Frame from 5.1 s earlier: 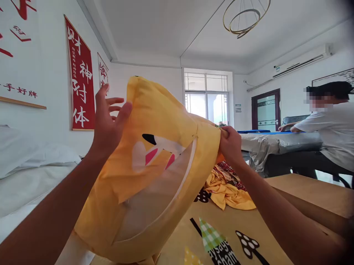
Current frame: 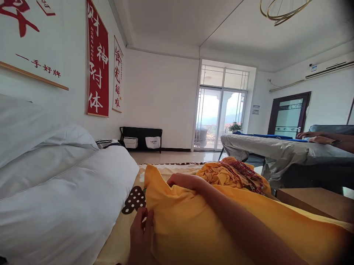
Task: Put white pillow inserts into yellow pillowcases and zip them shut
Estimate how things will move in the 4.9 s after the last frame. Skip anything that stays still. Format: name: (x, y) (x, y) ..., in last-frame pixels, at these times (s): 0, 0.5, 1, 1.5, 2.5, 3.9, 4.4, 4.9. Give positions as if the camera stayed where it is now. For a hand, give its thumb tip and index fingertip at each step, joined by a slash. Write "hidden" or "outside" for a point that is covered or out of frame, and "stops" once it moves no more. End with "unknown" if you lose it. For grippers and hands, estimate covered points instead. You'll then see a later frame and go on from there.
yellow pillowcase: (232, 227) (233, 236) (232, 238) (235, 237) (233, 243) (223, 232) (222, 229) (221, 228)
left hand: (152, 210)/(152, 218) (145, 217)/(145, 228) (152, 237)/(152, 223) (169, 242)/(170, 251) (155, 196)/(155, 199) (156, 205)/(160, 207) (145, 209)/(149, 208) (156, 203)/(162, 201)
right hand: (175, 192)/(169, 197) (172, 183)/(172, 189) (171, 188)/(172, 192) (168, 182)/(168, 186) (158, 178)/(171, 191) (157, 174)/(164, 181) (160, 170)/(166, 178) (160, 173)/(163, 179)

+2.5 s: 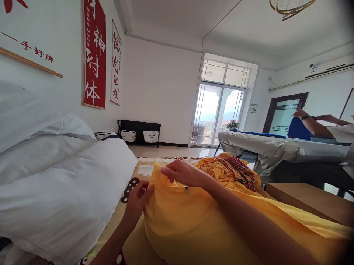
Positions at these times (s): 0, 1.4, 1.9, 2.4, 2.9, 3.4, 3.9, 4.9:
yellow pillowcase: (227, 228) (218, 219) (218, 217) (216, 216) (218, 217) (220, 219) (222, 222) (224, 219)
left hand: (155, 186)/(154, 189) (156, 194)/(159, 197) (145, 198)/(149, 197) (156, 193)/(162, 191) (154, 207)/(159, 207) (146, 204)/(149, 202) (151, 194)/(151, 196) (154, 195)/(153, 200)
right hand: (158, 170)/(171, 182) (158, 166)/(165, 173) (161, 162)/(166, 170) (160, 165)/(163, 171) (160, 169)/(164, 174) (156, 200)/(157, 188) (158, 187)/(160, 183) (207, 151)/(213, 158)

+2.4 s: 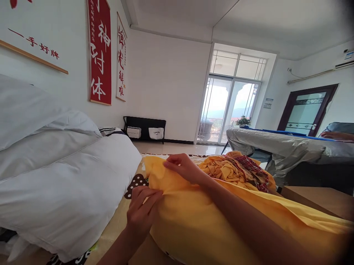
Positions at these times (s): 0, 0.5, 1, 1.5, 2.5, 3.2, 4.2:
yellow pillowcase: (227, 225) (229, 227) (231, 228) (233, 229) (234, 226) (199, 219) (197, 195)
white pillow insert: hidden hidden hidden hidden outside (190, 190) hidden
left hand: (158, 193)/(164, 192) (155, 209)/(160, 210) (148, 204)/(151, 202) (153, 193)/(153, 195) (156, 194)/(155, 199) (149, 193)/(146, 196) (130, 189)/(130, 195)
right hand: (163, 163)/(166, 170) (162, 167)/(166, 173) (158, 201)/(160, 187) (160, 187)/(163, 182) (216, 149)/(223, 157) (274, 207)/(272, 216) (285, 209)/(288, 222)

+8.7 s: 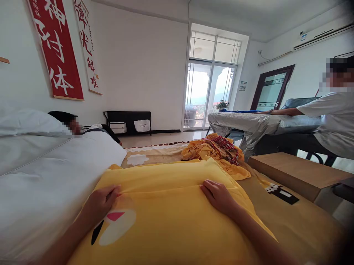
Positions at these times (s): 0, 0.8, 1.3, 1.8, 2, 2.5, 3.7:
yellow pillowcase: (166, 215) (174, 217) (174, 212) (169, 214) (166, 214) (158, 216) (170, 207)
white pillow insert: hidden (192, 200) (176, 204) (173, 204) (173, 202) (176, 204) (168, 201)
left hand: (120, 188)/(111, 201) (169, 199)/(172, 183) (204, 222)/(212, 212) (207, 221)/(214, 209) (209, 218)/(214, 208) (212, 221)/(216, 213) (214, 202)/(213, 211)
right hand: (200, 186)/(204, 192) (223, 220)/(215, 209) (225, 222)/(217, 210) (224, 214)/(214, 205) (219, 205)/(217, 210) (223, 211)/(217, 208) (221, 208)/(216, 206)

